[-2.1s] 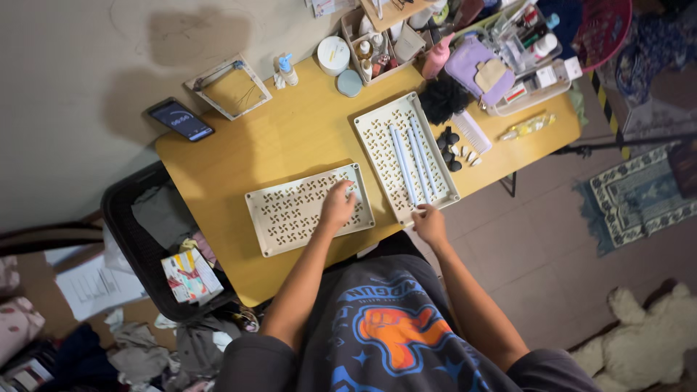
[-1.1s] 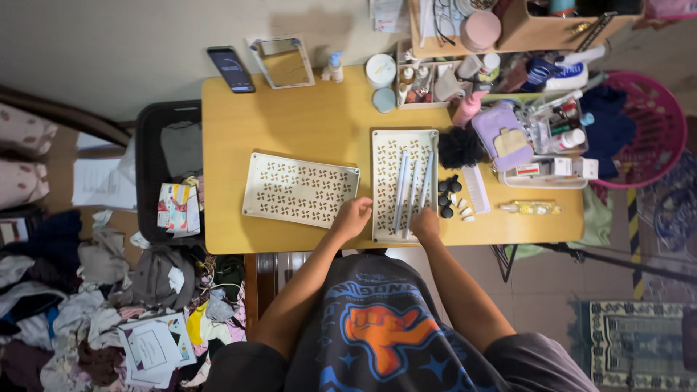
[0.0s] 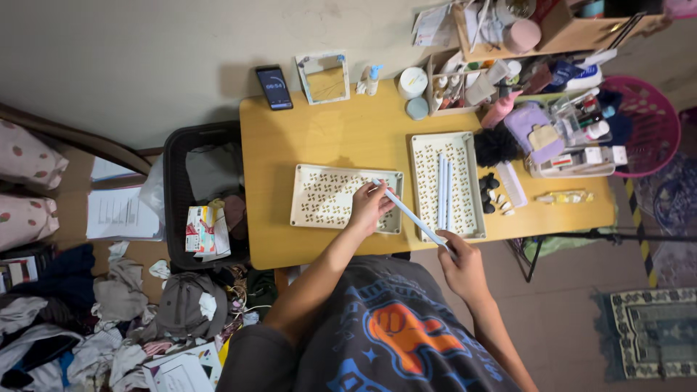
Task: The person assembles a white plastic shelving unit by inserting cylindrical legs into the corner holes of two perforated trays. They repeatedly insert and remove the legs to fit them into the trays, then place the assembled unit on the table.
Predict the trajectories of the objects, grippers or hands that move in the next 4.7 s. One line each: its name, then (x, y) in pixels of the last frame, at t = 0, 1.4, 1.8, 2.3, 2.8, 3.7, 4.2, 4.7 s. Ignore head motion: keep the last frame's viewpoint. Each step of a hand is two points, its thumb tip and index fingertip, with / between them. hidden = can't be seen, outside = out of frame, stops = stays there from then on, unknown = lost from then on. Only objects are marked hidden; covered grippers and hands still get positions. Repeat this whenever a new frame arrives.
white cylindrical leg: (414, 218) (406, 187) (401, 187) (397, 178) (398, 178) (400, 162) stops
left hand: (383, 186)/(386, 186) (394, 188)/(385, 176) (392, 184)/(387, 175) (393, 185)/(388, 176) (396, 187)/(389, 178) (399, 207)/(389, 197) (403, 228)/(397, 224) (408, 220)/(407, 220)
right hand: (441, 248)/(439, 234) (413, 192)/(414, 189) (406, 191)/(407, 188) (403, 175)/(404, 177) (401, 171)/(402, 174) (439, 186)/(443, 188) (450, 229)/(451, 225) (455, 229)/(458, 229)

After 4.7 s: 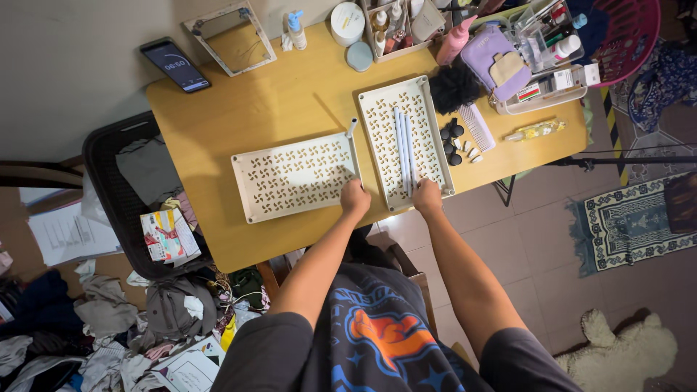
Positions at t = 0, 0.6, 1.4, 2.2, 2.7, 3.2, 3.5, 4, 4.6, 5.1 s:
white perforated tray: (297, 177) (302, 175) (294, 178) (276, 185) (276, 185) (275, 188) (274, 187) (272, 190) stops
white cylindrical leg: (412, 154) (420, 151) (410, 189) (372, 210) (369, 210) (364, 199) (362, 198) (358, 200) (351, 201) (352, 208)
left hand: (363, 189)/(362, 189) (367, 185)/(363, 181) (361, 203)/(353, 191) (352, 201)/(348, 192) (350, 198)/(349, 195) (352, 200)/(349, 196) (351, 199)/(348, 196) (350, 200)/(347, 195) (343, 199)/(343, 198) (344, 201)/(344, 200)
right hand: (413, 188)/(417, 187) (427, 188)/(431, 188) (428, 226)/(431, 218) (359, 234)/(363, 228) (360, 231)/(363, 234) (350, 207)/(354, 209) (348, 207)/(349, 209) (345, 207)/(349, 208) (332, 201)/(336, 215) (335, 209)/(341, 220)

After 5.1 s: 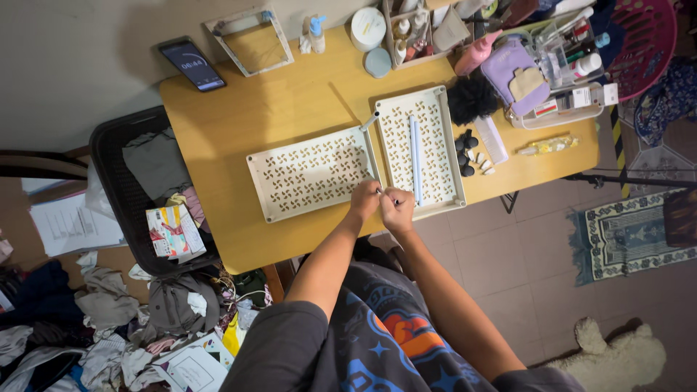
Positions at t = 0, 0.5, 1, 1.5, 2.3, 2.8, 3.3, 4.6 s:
white perforated tray: (314, 173) (317, 173) (322, 169) (321, 175) (319, 149) (330, 157) (330, 159) (322, 146)
white cylindrical leg: (370, 121) (370, 121) (370, 121) (366, 112) (336, 56) (351, 75) (350, 79) (341, 64)
white cylindrical leg: (388, 197) (388, 190) (392, 192) (400, 187) (254, 82) (272, 95) (271, 98) (263, 84)
white cylindrical leg: (418, 162) (418, 162) (418, 162) (418, 162) (418, 162) (418, 162) (418, 162) (445, 155)
left hand: (379, 190)/(380, 189) (384, 189)/(385, 185) (317, 156)/(312, 143) (284, 155)/(286, 157) (297, 185)/(298, 186) (309, 189)/(309, 191) (315, 184)/(300, 175) (397, 198)/(392, 186)
right hand: (385, 194)/(390, 205) (381, 201)/(395, 182) (354, 202)/(356, 206) (348, 193)/(349, 198) (363, 169)/(361, 164) (371, 178)/(372, 174) (380, 179)/(383, 171) (459, 178)/(460, 180)

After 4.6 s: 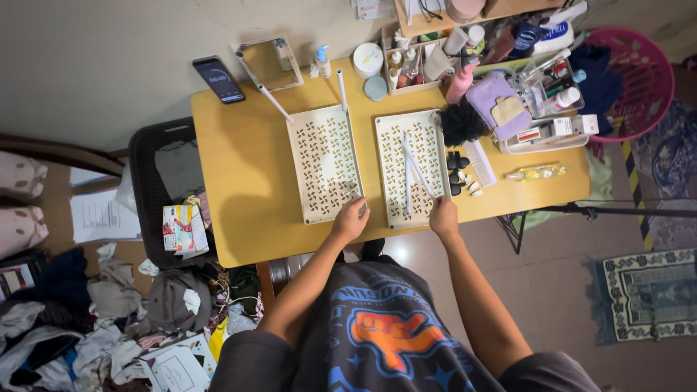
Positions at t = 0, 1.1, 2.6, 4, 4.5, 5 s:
white cylindrical leg: (419, 173) (346, 225) (348, 212) (357, 216) stops
white cylindrical leg: (407, 174) (407, 174) (407, 174) (399, 161) (396, 167) (367, 172)
left hand: (367, 209)/(364, 197) (342, 215)/(340, 200) (342, 211)/(339, 209) (365, 175)/(364, 174) (357, 170)/(357, 166) (308, 164)/(316, 159)
right hand: (434, 198)/(436, 200) (346, 243)/(350, 236) (335, 212)/(338, 212) (397, 187)/(405, 189) (405, 195)/(406, 191) (391, 209)/(386, 199)

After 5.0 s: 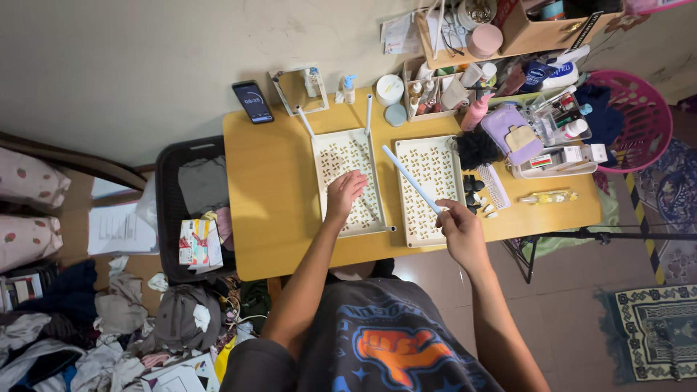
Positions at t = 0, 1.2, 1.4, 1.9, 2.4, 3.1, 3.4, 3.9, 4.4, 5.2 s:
white cylindrical leg: (413, 182) (315, 243) (325, 249) (324, 249) (319, 240) (317, 235) (300, 225) (307, 231) (314, 238) (314, 238)
left hand: (353, 175)/(358, 172) (315, 245)/(310, 227) (317, 242)/(315, 227) (320, 239)/(318, 232) (316, 236)/(319, 234) (318, 235)/(316, 235) (304, 234)/(307, 227) (313, 207)/(316, 192) (432, 255)/(436, 235) (408, 236)/(394, 224)
right hand: (443, 214)/(437, 205) (309, 252)/(315, 248) (308, 252)/(312, 250) (306, 251)/(309, 253) (298, 241)/(298, 239) (290, 231)/(301, 237) (282, 212)/(305, 227) (340, 222)/(340, 223) (477, 213)/(468, 204) (457, 226)/(463, 219)

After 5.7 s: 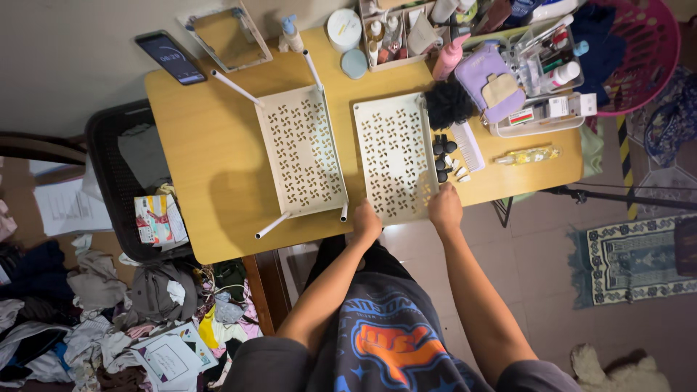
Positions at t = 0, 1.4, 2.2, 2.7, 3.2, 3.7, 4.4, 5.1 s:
white perforated tray: (397, 159) (290, 183) (244, 140) (244, 141) (247, 142) (242, 136) (266, 136) (266, 136)
left hand: (373, 213)/(370, 206) (202, 275)/(207, 260) (178, 171)/(178, 144) (188, 169)/(186, 146) (191, 171)/(190, 148) (177, 156)/(190, 140) (195, 112)/(197, 102) (182, 75)/(209, 71)
right hand: (439, 194)/(442, 189) (336, 234)/(330, 193) (284, 178)/(280, 136) (279, 172)/(272, 131) (285, 172)/(283, 134) (280, 149)/(282, 135) (339, 200)/(344, 197) (238, 213)/(245, 200)

